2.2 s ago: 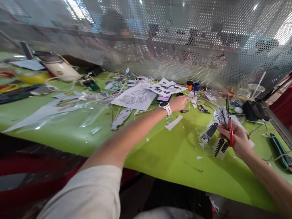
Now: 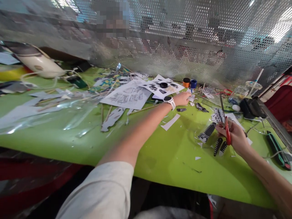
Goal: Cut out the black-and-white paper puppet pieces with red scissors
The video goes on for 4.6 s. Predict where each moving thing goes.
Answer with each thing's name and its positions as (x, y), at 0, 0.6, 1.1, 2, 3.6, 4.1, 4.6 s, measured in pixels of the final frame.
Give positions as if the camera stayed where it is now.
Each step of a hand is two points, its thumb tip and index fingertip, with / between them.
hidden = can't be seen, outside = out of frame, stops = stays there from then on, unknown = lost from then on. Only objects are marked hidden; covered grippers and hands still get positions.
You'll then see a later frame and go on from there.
red-handled scissors: (226, 123) (227, 124) (229, 122) (235, 120) (233, 121) stops
patterned puppet piece with black limb: (214, 122) (214, 123) (219, 120) (224, 117) (222, 118) (222, 118) (217, 115)
paired black notched puppet limbs: (220, 147) (221, 147) (223, 144) (226, 139) (226, 141) (226, 141) (224, 138)
small dark puppet cutout: (181, 109) (181, 109) (181, 109) (181, 109) (198, 109) (201, 108) hidden
right hand: (213, 131)/(220, 127) (213, 131)/(218, 125) (216, 127)/(223, 123) (223, 118)/(227, 118) (219, 124)/(227, 120) (219, 124)/(226, 120) unknown

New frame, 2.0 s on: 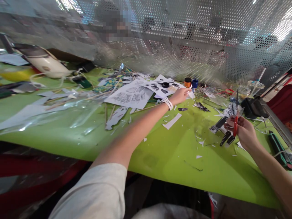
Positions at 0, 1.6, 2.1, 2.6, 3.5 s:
patterned puppet piece with black limb: (225, 117) (224, 118) (224, 117) (219, 114) (209, 108)
paired black notched puppet limbs: (227, 139) (227, 141) (227, 141) (226, 137) (222, 132)
small dark puppet cutout: (183, 109) (199, 109) (203, 107) hidden hidden
left hand: (188, 95)/(192, 93) (201, 111)/(203, 111) (201, 113)/(202, 109) (210, 117)/(210, 113) (214, 111)/(206, 115)
right hand: (225, 117)/(228, 118) (221, 123)/(228, 120) (220, 123)/(228, 119) unknown

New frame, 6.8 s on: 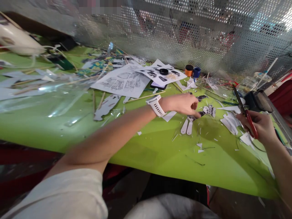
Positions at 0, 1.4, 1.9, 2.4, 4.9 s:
red-handled scissors: (245, 114) (235, 117) (231, 118) (227, 119) (227, 129)
paired black notched puppet limbs: (187, 126) (187, 126) (187, 126) (185, 120) (193, 109)
right hand: (231, 117)/(237, 122) (224, 121)/(228, 123) unknown

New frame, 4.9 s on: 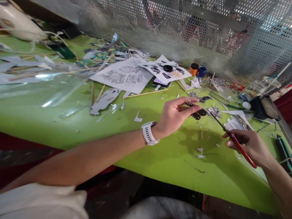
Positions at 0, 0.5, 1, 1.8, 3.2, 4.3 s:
red-handled scissors: (230, 135) (230, 135) (231, 133) hidden (226, 136) (225, 138)
paired black notched puppet limbs: (197, 112) (199, 114) (201, 109) (202, 111) (205, 120) (205, 126)
left hand: (202, 109)/(199, 103) (204, 111)/(202, 105) (205, 111)/(199, 98) (205, 112)/(202, 99) (206, 121)/(208, 95) (211, 129)/(208, 96)
right hand: (224, 152)/(223, 141) (220, 148)/(223, 144) (221, 141)/(225, 142) unknown

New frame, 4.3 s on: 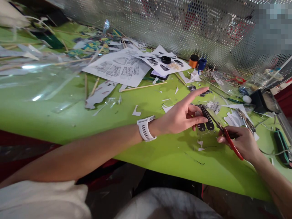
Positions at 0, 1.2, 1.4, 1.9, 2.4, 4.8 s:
red-handled scissors: (224, 131) (229, 125) (228, 126) (228, 126) (228, 127) hidden
paired black notched puppet limbs: (205, 119) (198, 97) (199, 97) (205, 101) (206, 103) (212, 107)
left hand: (211, 122)/(208, 89) (200, 98)/(191, 94) (200, 98)/(192, 95) (205, 107)/(203, 96) (206, 110)/(202, 101) (205, 108)/(203, 107)
right hand: (213, 136)/(219, 141) (218, 130)/(228, 131) (218, 133)/(228, 134) (218, 133)/(225, 134) (218, 134)/(225, 135) unknown

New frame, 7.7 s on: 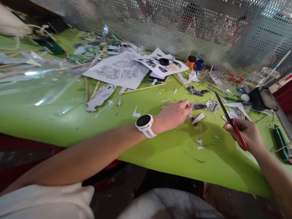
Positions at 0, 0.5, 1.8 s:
paired black notched puppet limbs: (197, 119) (197, 118) (202, 109)
left hand: (185, 111)/(188, 112) (196, 121)/(193, 121) (204, 115)/(202, 115)
right hand: (221, 125)/(228, 133) (218, 126)/(230, 135) (217, 129)/(222, 128)

